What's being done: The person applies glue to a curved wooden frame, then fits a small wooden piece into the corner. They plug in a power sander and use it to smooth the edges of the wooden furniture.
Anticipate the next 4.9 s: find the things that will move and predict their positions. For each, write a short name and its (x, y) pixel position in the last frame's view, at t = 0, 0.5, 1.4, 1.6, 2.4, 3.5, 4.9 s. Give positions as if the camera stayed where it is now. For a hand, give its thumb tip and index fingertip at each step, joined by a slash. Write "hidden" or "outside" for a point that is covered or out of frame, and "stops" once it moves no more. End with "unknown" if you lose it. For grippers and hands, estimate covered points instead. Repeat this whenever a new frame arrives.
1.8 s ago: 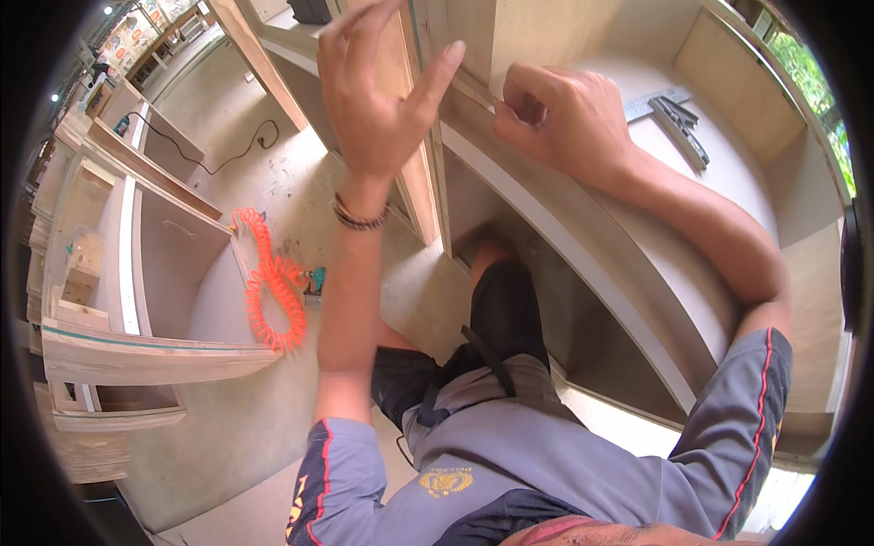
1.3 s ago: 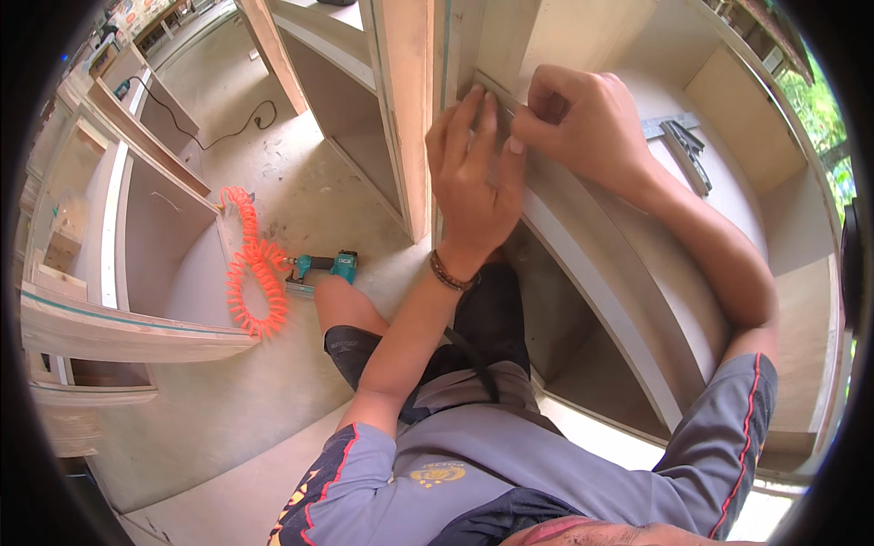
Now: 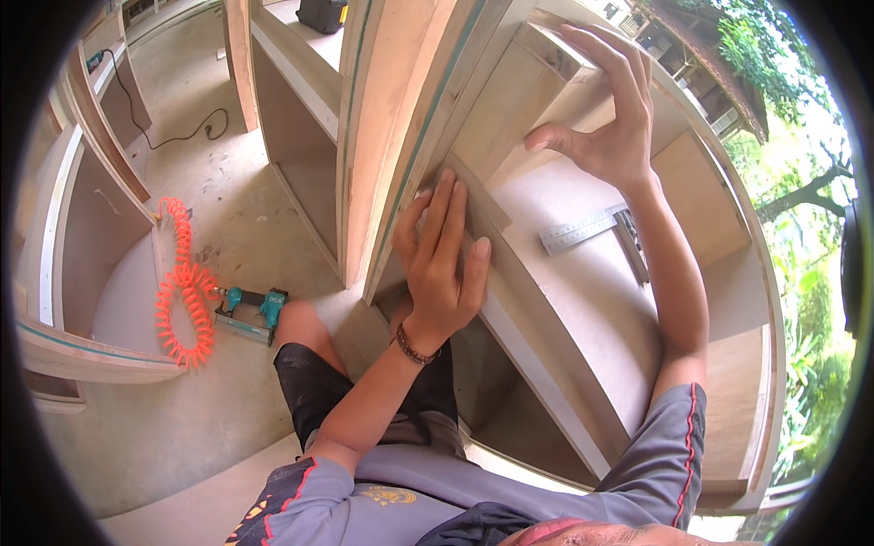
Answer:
wedge-shaped plywood block: (539, 93) (552, 96) (563, 98) (563, 100) (556, 108) (556, 108) (549, 110)
left hand: (479, 241)/(455, 189) (484, 241)/(459, 188) (518, 258)/(466, 185) (511, 236)/(425, 171) (501, 236)/(458, 183) (480, 236)/(451, 188) (477, 223)/(434, 168)
right hand: (519, 146)/(567, 29) (529, 139)/(576, 32) (541, 149)/(587, 29) (532, 154)/(581, 26) (533, 152)/(582, 30) (534, 149)/(580, 29) (532, 144)/(579, 32)

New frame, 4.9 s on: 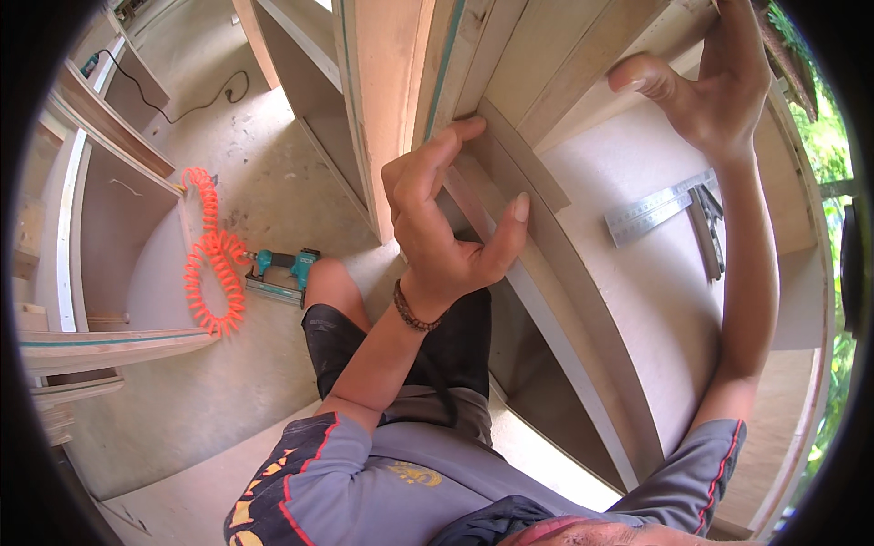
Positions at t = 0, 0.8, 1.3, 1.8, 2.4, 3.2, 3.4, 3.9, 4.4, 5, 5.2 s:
wedge-shaped plywood block: (608, 52) (602, 59) (600, 42) (602, 36) (597, 35) (597, 61) (595, 62) (604, 51) (609, 54) (599, 42) (602, 43)
thin flat grey-brown strip: (529, 157) (519, 162) (524, 159) (537, 155) (532, 155) (522, 164) (518, 165) (511, 164) (506, 165) (511, 161) (519, 159)
left hand: (519, 198)/(456, 125) (512, 203)/(485, 149) (526, 218)/(489, 145) (533, 212)/(500, 144) (527, 208)/(498, 143) (509, 210)/(436, 147) (504, 207)/(433, 146) (506, 205)/(485, 145) (509, 211)/(473, 146) (507, 205)/(481, 139) (512, 206)/(482, 137)
right hand: (596, 95)/outside (586, 92)/outside (592, 98)/outside (599, 108)/outside (584, 104)/outside (592, 104)/outside (587, 99)/outside (581, 96)/outside (579, 88)/outside (569, 74)/outside (577, 85)/outside

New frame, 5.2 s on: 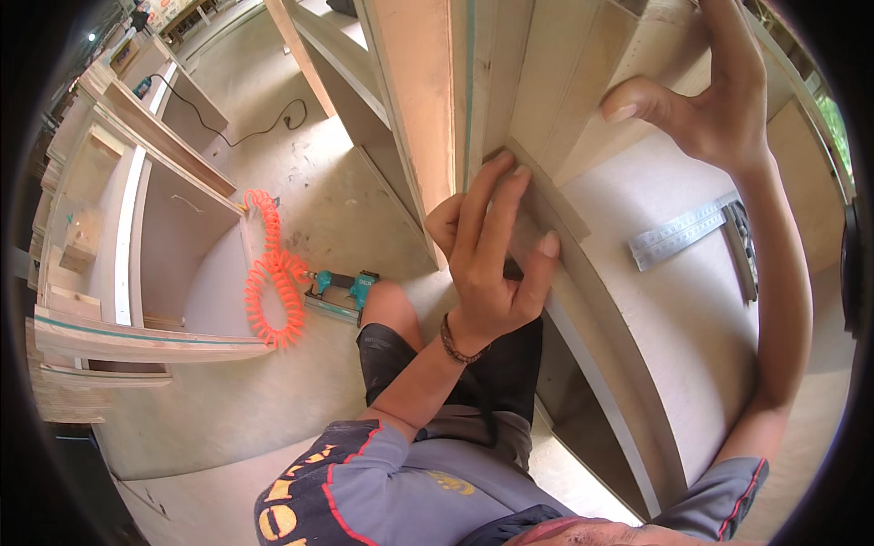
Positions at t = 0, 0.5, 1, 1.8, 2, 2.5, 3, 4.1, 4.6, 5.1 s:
wedge-shaped plywood block: (608, 75) (606, 80) (608, 74) (630, 89) (630, 90) (631, 59) (647, 68) (611, 76) (608, 67) (664, 66)
thin flat grey-brown strip: (552, 191) (557, 188) (544, 193) (527, 187) (523, 188) (526, 189) (522, 189) (506, 226) (631, 231) (622, 241)
left hand: (548, 236)/(516, 172) (543, 240)/(487, 161) (547, 237)/(500, 168) (543, 232)/(499, 169) (542, 234)/(515, 185) (538, 234)/(513, 187) (541, 235)/(516, 188) (479, 245)/(489, 216) (650, 291)/(643, 213) (660, 146)/outside
right hand: (592, 119)/outside (598, 126)/outside (592, 112)/outside (592, 111)/outside (591, 114)/outside (595, 108)/outside (598, 105)/outside (587, 100)/outside (603, 105)/outside (634, 103)/outside

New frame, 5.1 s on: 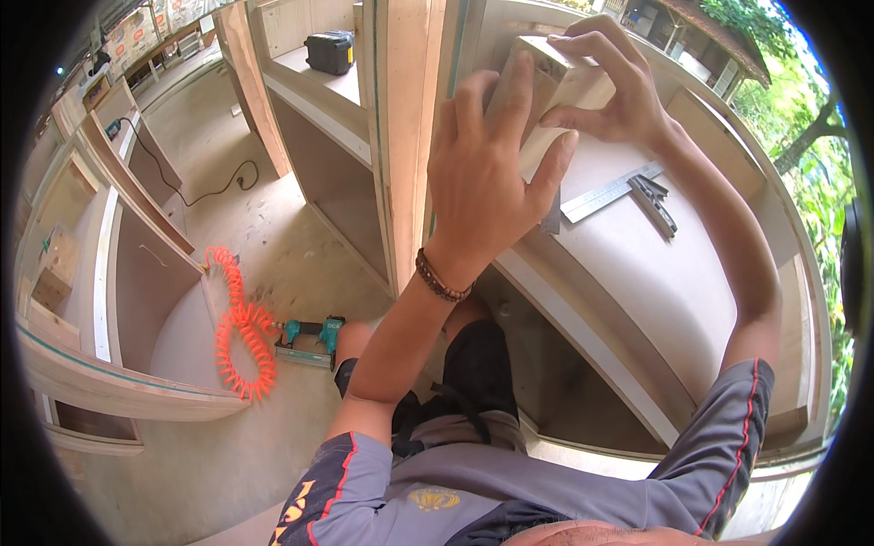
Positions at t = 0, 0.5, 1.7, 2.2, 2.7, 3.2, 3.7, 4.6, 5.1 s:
wedge-shaped plywood block: (563, 93) (561, 91) (549, 124) (551, 128) (546, 160) (548, 171) (576, 53) hidden hidden
left hand: (564, 137)/(523, 63) (566, 134)/(516, 65) (425, 272)/(423, 269) (496, 412)/(461, 375) (322, 541)/(283, 464) (139, 412)/(154, 394) (98, 336)/(112, 327) unknown
right hand: (547, 120)/(550, 39) (547, 118)/(556, 41) (551, 127)/(556, 65) (571, 153)/(548, 89) (570, 175)/(543, 131) (582, 178)/(549, 141) (641, 56)/(571, 29) unknown

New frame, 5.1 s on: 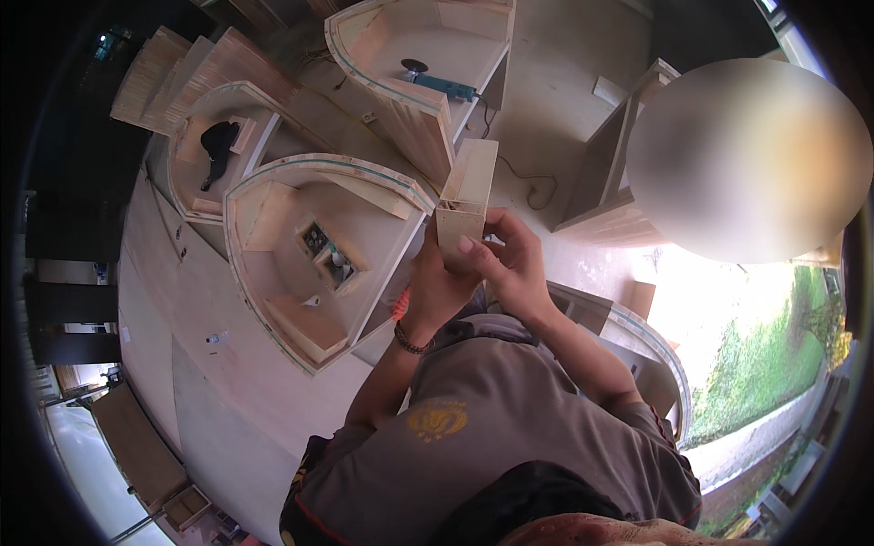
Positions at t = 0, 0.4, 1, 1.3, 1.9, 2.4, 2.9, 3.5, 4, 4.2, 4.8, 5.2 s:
wedge-shaped plywood block: (466, 202) (382, 126) (390, 92) (382, 99) (390, 103) stops
teal corded disc sander: (440, 85) (440, 85) (440, 85) (440, 85) (440, 85) (440, 85) (440, 85) (445, 89) (487, 33) (496, 45) stops
left hand: (488, 256)/(454, 213) (392, 142)/(364, 110) (394, 104)/(376, 73) (390, 106)/(366, 74) outside outside outside (515, 92)/(504, 91) (522, 63)/(512, 74) (538, 83)/(523, 86) (535, 102)/(522, 102) (544, 82)/(534, 93)
right hand: (461, 243)/(464, 221) (467, 125)/(465, 125) (461, 69)/(452, 64) outside outside outside outside (447, 107)/(446, 87) (487, 33)/(471, 50) (480, 46)/(480, 63) (482, 51)/(483, 64) (487, 38)/(480, 55)

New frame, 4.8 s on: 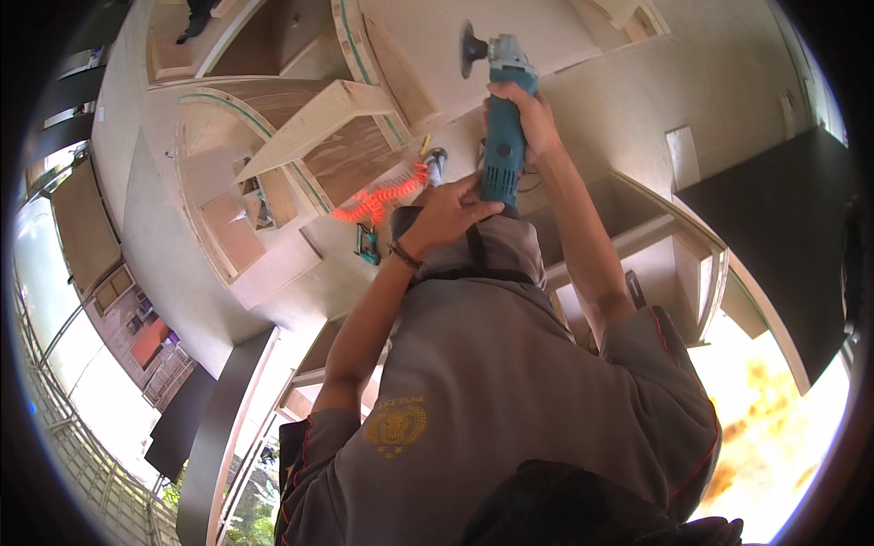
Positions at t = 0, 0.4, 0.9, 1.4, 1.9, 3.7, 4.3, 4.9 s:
teal corded disc sander: (507, 126) (512, 115) (492, 96) (486, 54) (487, 50) (488, 63) stops
left hand: (499, 208)/(500, 176) (532, 192)/(525, 173) (505, 159)/(474, 133) (422, 228)/(419, 230) (427, 193)/(438, 204) (443, 139)/(454, 140) (597, 115)/(591, 121) (663, 22)/(631, 33)
right hand: (496, 86)/(493, 91) (518, 71)/(500, 75) (477, 74)/(482, 76) (473, 45)/(497, 47) (471, 43)/(500, 40) (623, 139)/(621, 132) (675, 59)/(675, 60) outside

